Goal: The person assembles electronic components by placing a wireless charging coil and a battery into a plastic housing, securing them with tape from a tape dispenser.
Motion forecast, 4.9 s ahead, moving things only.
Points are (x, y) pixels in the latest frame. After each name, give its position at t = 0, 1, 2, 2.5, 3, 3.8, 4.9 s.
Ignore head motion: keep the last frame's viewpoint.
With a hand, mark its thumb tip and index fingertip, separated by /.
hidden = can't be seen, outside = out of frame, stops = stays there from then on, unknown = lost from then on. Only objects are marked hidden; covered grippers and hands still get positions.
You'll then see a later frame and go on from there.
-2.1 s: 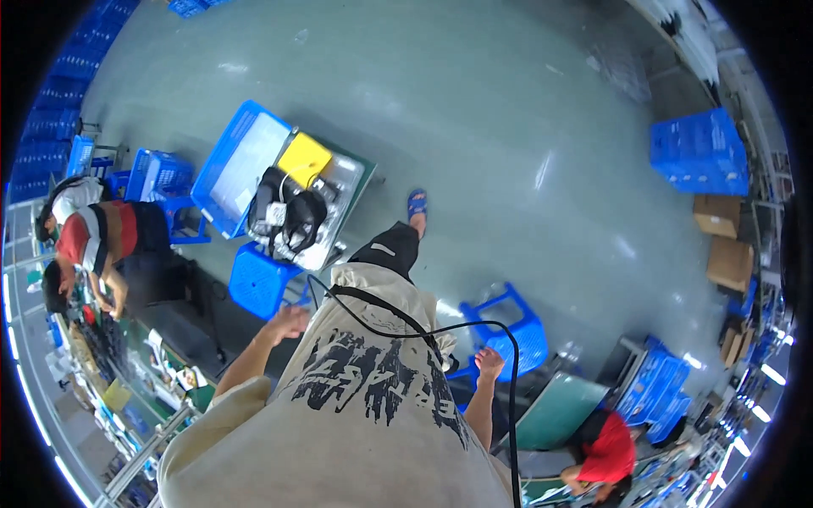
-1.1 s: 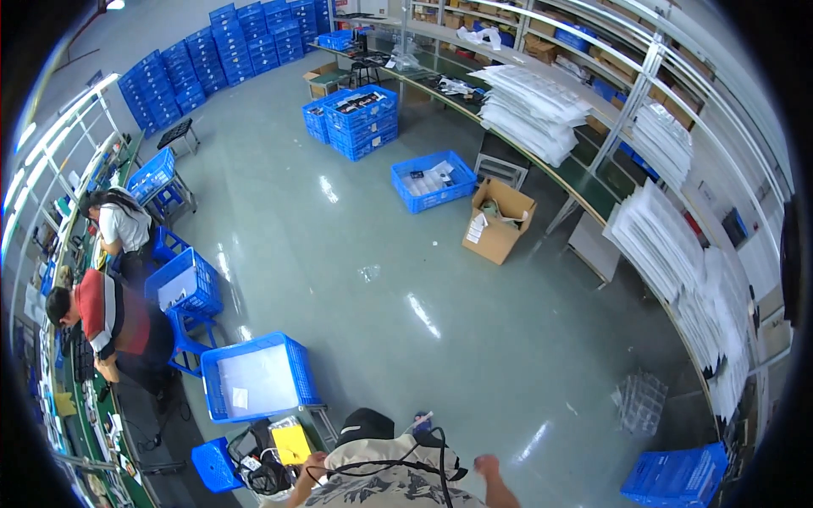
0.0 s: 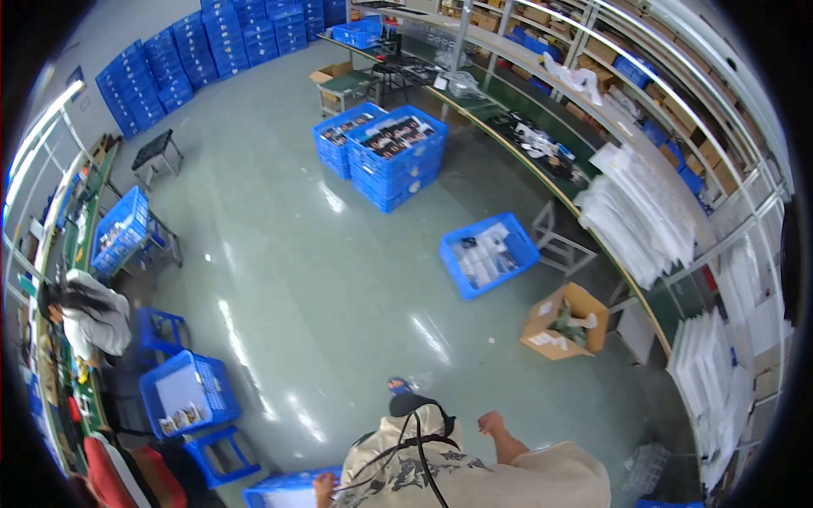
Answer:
left hand: (331, 469)/(334, 469) (199, 331)/(204, 334) (156, 269)/(160, 272) (188, 254)/(192, 258) (157, 295)/(160, 296) (152, 247)/(156, 251) (145, 242)/(150, 245)
right hand: (482, 428)/(480, 427) (318, 272)/(323, 272) (208, 197)/(209, 198) (168, 197)/(170, 198) (115, 238)/(115, 241) (77, 287)/(76, 280) (85, 267)/(84, 262)

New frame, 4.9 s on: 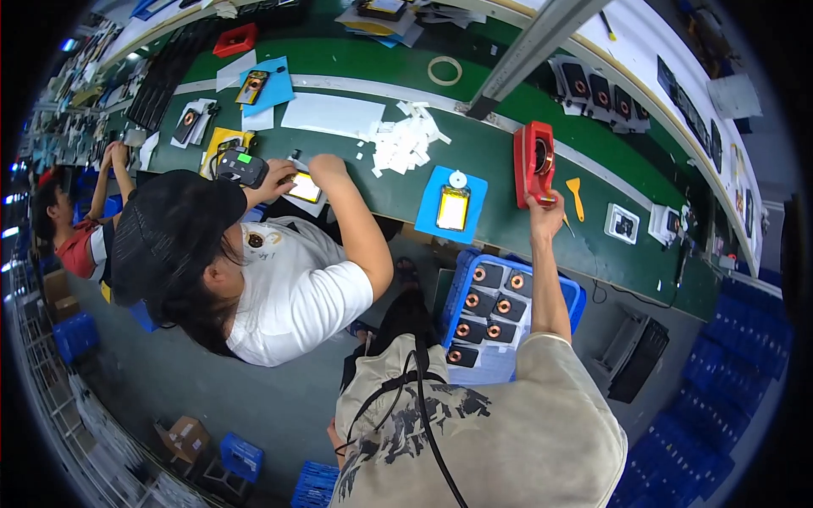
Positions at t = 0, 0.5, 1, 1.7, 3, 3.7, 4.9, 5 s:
red tape dispenser: (535, 165) (533, 187) (533, 190) (594, 261) (86, 360) (82, 372) (54, 334) (52, 330)
left hand: (340, 419)/(340, 413) (341, 415)/(338, 410) (345, 415)/(344, 409) (353, 398)/(352, 393) (286, 429)/(290, 426) (229, 423)/(233, 422) (135, 381)/(137, 383) (121, 369)/(122, 370)
right hand: (529, 195)/(549, 193) (522, 217)/(534, 214) (514, 218)/(536, 208) (585, 274)/(602, 274) (104, 379)/(96, 364) (89, 381)/(84, 372) (61, 336)/(60, 334) (60, 334)/(59, 332)

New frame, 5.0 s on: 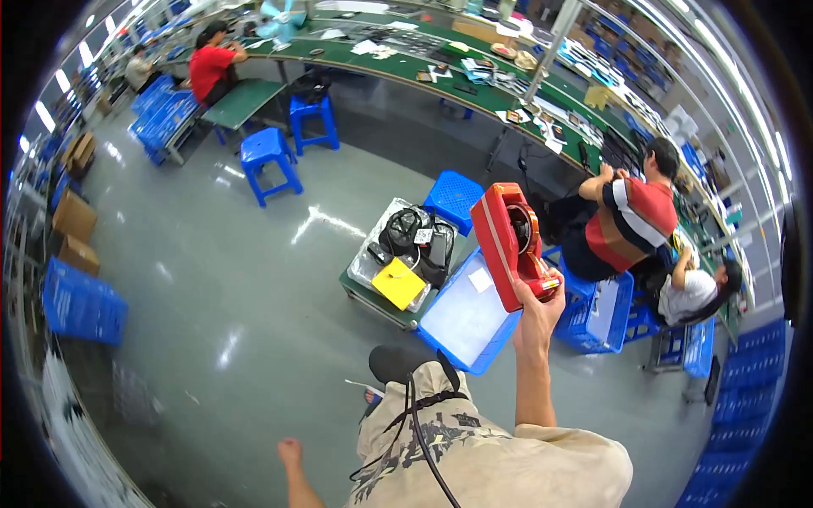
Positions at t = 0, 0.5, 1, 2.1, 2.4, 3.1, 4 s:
red tape dispenser: (512, 244) (473, 186) (430, 131) (502, 113) (522, 97) (565, 94) hidden
left hand: (297, 439)/(299, 442) (255, 325)/(258, 322) (229, 271)/(229, 274) (342, 145)/(344, 147) (367, 134)/(368, 137) (402, 139)/(402, 142) (473, 183)/(472, 188)
right hand: (519, 279)/(545, 273) (466, 222)/(494, 224) (428, 164)/(452, 169) (489, 127)/(503, 131) (510, 106)/(523, 112) (564, 106)/(572, 109) (573, 127)/(571, 130)

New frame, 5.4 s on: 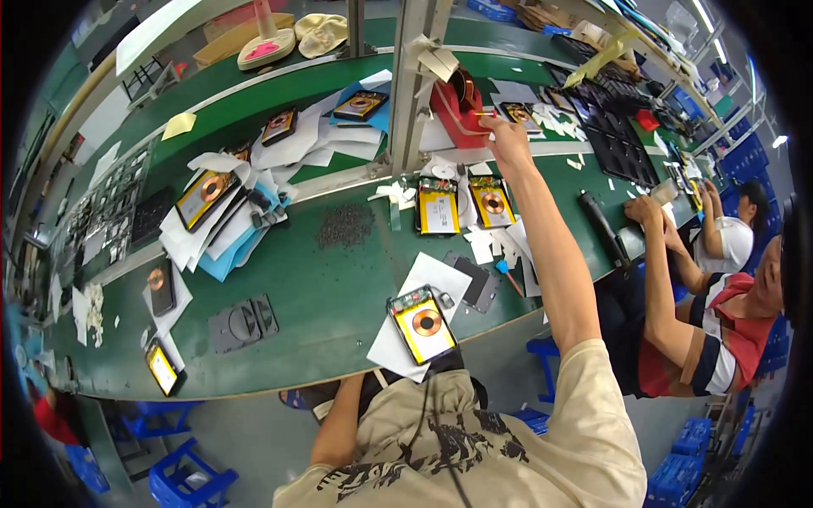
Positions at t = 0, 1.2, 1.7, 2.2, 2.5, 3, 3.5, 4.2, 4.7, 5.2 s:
black housing with yellow battery: (422, 325) (422, 325) (423, 328) (425, 329) (426, 328) (426, 327) (426, 326) (419, 339) (402, 363) (384, 344)
copper wireless charging coil: (427, 323) (427, 323) (427, 323) (427, 323) (427, 323) (427, 323) (427, 323) (425, 336) (398, 362) (382, 342)
white paper sheet: (419, 311) (419, 311) (419, 311) (419, 311) (419, 311) (419, 311) (419, 311) (427, 305) (382, 335) (392, 309)
strip of yellow tape: hidden (435, 242) (411, 303) (408, 307) (411, 306) (416, 302) (413, 300) (402, 322) hidden hidden
left hand: (372, 324)/(365, 313) (371, 355)/(374, 343) (410, 344)/(401, 325) (409, 344)/(402, 322) (413, 343)/(404, 319) (410, 342)/(403, 316) (406, 343)/(408, 303) (410, 383)/(426, 326) (397, 391)/(391, 333) (376, 376)/(373, 315)
right hand: (486, 121)/(479, 118) (445, 244)/(437, 246) (417, 295)/(417, 291) (417, 297)/(419, 295) (417, 297)/(422, 295) (421, 290)/(434, 292) (435, 284)/(462, 274) (434, 370)/(429, 357) (435, 363)/(431, 340) (441, 303)/(435, 284)

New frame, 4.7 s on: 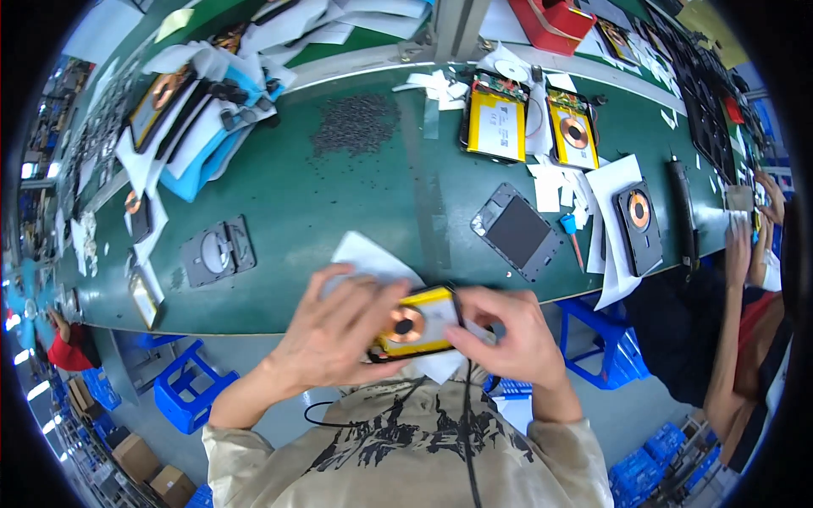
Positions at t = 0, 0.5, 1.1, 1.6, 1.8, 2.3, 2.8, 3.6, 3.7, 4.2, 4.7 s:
black housing with yellow battery: (409, 324) (390, 297) (399, 282) (354, 298) stops
copper wireless charging coil: (404, 325) (386, 295) (375, 290) (364, 285) (361, 286) (362, 283) (358, 292) (362, 291) (360, 292) stops
black plastic cover plate: (516, 231) (516, 231) (554, 232) (506, 284) (489, 292) (532, 281) (456, 318) (450, 302) (451, 305) (453, 322) (457, 306)
white paper sheet: (387, 286) (407, 254) (396, 232) stops
left hand: (397, 357)/(401, 286) (373, 336)/(380, 257) (378, 314)/(392, 274) (355, 290)/(381, 245) (356, 284)/(372, 254) (359, 278)/(365, 272) (351, 280)/(368, 256) (346, 267)/(371, 248) (344, 256)/(368, 240) (357, 308)/(356, 267) (357, 306)/(373, 261)
right hand: (452, 331)/(454, 299) (478, 254)/(475, 226) (536, 267)/(539, 217) (509, 294)/(467, 257) (491, 262)/(459, 263) (493, 263)/(485, 225) (408, 346)/(402, 251) (406, 329)/(394, 249) (407, 330)/(393, 251) (408, 332)/(396, 256) (405, 333)/(399, 254)

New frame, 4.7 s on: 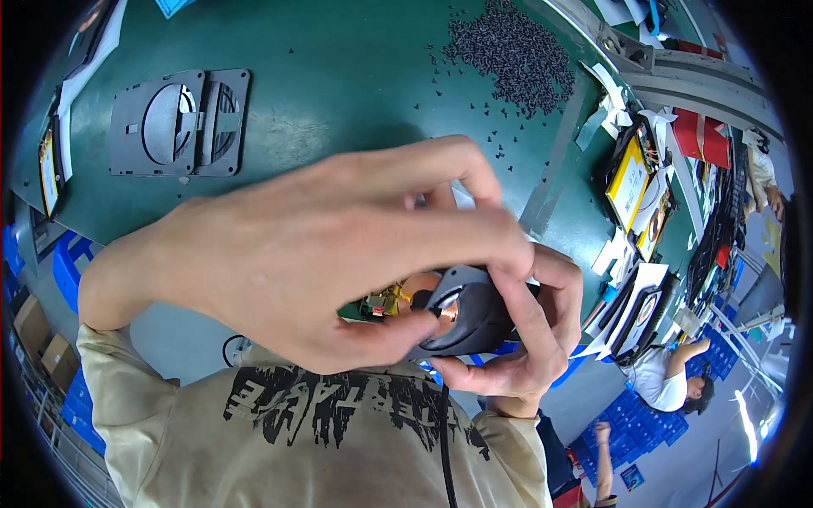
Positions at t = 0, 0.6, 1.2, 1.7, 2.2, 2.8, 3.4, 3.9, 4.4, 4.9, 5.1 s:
copper wireless charging coil: (427, 302) (419, 313) (412, 321) (415, 324) (421, 343) (426, 339) (431, 336) (394, 299) (385, 315) (393, 310) (400, 315)
black plastic cover plate: (470, 312) (467, 327) (463, 338) (451, 328) (454, 349) (487, 338) (477, 338) (453, 301) (449, 300) (447, 297) (449, 304)
left hand: (416, 322)/(485, 282) (391, 296)/(477, 254) (393, 296)/(465, 255) (385, 282)/(471, 256) (416, 318)/(453, 305) (419, 332)/(421, 342) (426, 327)/(428, 330) (349, 259)/(382, 269) (382, 211)/(439, 214) (383, 222)/(440, 221) (386, 224)/(440, 223)
right hand: (434, 347)/(485, 262) (437, 364)/(476, 280) (435, 381)/(464, 284) (429, 371)/(449, 274) (429, 364)/(454, 276) (430, 358)/(447, 274) (427, 336)/(447, 256) (429, 332)/(460, 264) (425, 339)/(454, 265) (422, 335)/(459, 253) (424, 337)/(463, 255)

